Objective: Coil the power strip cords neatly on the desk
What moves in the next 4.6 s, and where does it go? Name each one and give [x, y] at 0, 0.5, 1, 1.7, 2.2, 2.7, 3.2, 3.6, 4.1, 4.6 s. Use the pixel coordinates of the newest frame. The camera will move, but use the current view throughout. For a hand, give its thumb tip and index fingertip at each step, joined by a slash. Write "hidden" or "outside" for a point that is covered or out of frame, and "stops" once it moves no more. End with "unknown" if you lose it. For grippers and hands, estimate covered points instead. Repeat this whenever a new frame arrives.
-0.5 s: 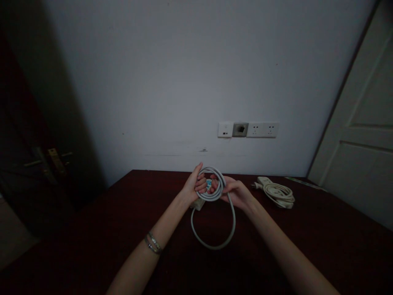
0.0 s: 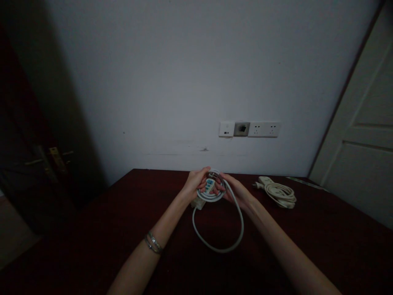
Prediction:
white power strip with blue sockets and cord: [206, 194] [207, 193] [205, 191] [191, 179] [212, 187] [192, 200] [206, 203] [208, 206] [207, 208] [209, 210]
left hand: [211, 167]/[202, 178] [201, 164]/[211, 173] [221, 235]/[218, 242] [197, 164]/[196, 171] [213, 163]/[214, 169] [233, 185]/[231, 181] [209, 170]/[205, 169] [215, 173]/[214, 180] [211, 169]/[213, 178] [212, 171]/[211, 184]
right hand: [219, 173]/[219, 183] [227, 164]/[226, 171] [264, 152]/[267, 157] [242, 163]/[251, 171] [216, 170]/[215, 173] [223, 169]/[223, 171] [230, 167]/[231, 168] [221, 175]/[229, 182] [217, 173]/[220, 182] [217, 172]/[226, 183]

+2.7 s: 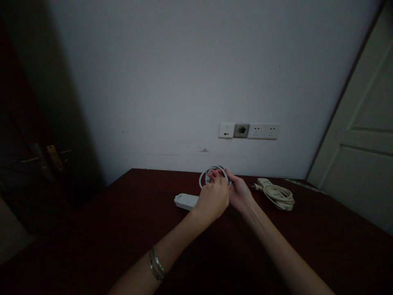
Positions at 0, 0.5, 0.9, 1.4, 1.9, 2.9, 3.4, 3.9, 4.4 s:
white power strip with blue sockets and cord: [192, 202] [206, 204] [207, 207] [207, 209] [208, 211] [204, 206] [200, 213] [197, 210] [198, 208]
left hand: [233, 186]/[231, 183] [209, 171]/[204, 170] [215, 175]/[213, 181] [211, 170]/[212, 180] [212, 173]/[211, 185] [201, 208]/[204, 203] [197, 213]/[201, 210] [196, 208]/[201, 206] [214, 197]/[213, 181]
right hand: [223, 170]/[223, 173] [230, 169]/[231, 170] [221, 177]/[229, 183] [217, 174]/[220, 184] [217, 174]/[225, 184] [236, 165]/[241, 175] [218, 182]/[222, 188] stops

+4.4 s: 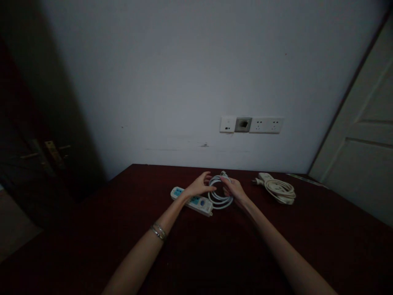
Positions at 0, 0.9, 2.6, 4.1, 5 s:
white power strip with blue sockets and cord: [198, 202] [201, 210] stops
left hand: [215, 191]/[214, 176] [216, 193]/[216, 192] [220, 201]/[217, 186] [220, 184]/[224, 179] [212, 215]/[206, 203]
right hand: [220, 177]/[221, 183] [216, 178]/[216, 176] [218, 180]/[222, 176] [222, 172]/[221, 178] [228, 168]/[231, 172]

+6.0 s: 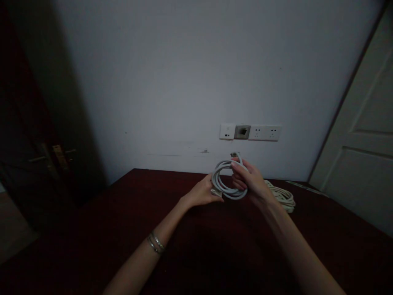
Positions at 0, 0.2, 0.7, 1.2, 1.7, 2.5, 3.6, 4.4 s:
white power strip with blue sockets and cord: [218, 191] [217, 192] [212, 201] [206, 207] [200, 211] [200, 213] stops
left hand: [224, 202]/[227, 183] [225, 201]/[225, 191] [214, 212]/[220, 206] [209, 222]/[217, 205] [217, 205]/[218, 191] [218, 190]/[218, 194] [214, 185]/[213, 196] [212, 204]/[210, 207]
right hand: [231, 164]/[232, 163] [231, 165]/[232, 164] [229, 173]/[234, 178] [224, 181]/[225, 182] [222, 186]/[222, 184] [216, 186]/[217, 184] [218, 185]/[219, 188] [218, 180]/[221, 195]

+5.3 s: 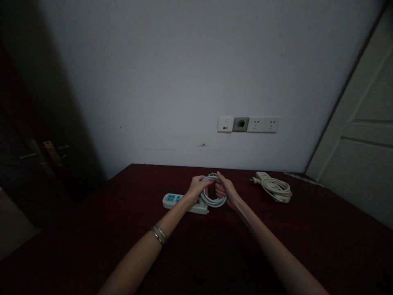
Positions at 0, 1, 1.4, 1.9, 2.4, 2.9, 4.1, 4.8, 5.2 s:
left hand: [214, 181]/[211, 184] [208, 172]/[208, 184] [203, 170]/[204, 181] [208, 174]/[207, 180] [204, 173]/[204, 182] [210, 177]/[209, 187] stops
right hand: [217, 173]/[217, 184] [216, 181]/[214, 172] [215, 188]/[216, 179] [219, 184]/[221, 175] [228, 168]/[222, 176] [225, 174]/[221, 178] [222, 193]/[231, 197] [218, 183]/[219, 181] [215, 180]/[218, 179]

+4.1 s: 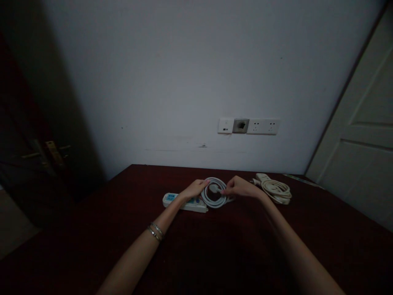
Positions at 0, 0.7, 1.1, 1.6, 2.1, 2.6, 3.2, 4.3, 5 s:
white power strip with blue sockets and cord: [195, 204] [196, 204] [195, 205] [196, 208] [197, 208] [197, 207] [197, 208] [196, 203] [204, 205]
left hand: [211, 180]/[210, 190] [209, 178]/[209, 190] [209, 179]/[210, 188] [209, 198]/[212, 191] [213, 201]/[216, 187] [213, 202]/[218, 188] [213, 198]/[213, 200] [174, 202]/[180, 194] [198, 194]/[201, 187]
right hand: [221, 194]/[230, 198] [217, 184]/[219, 182] [214, 181]/[217, 180] [226, 178]/[222, 182] [227, 197]/[218, 181] [226, 197]/[218, 185] [221, 186]/[221, 185] [225, 187]/[219, 181] [208, 187]/[203, 186]

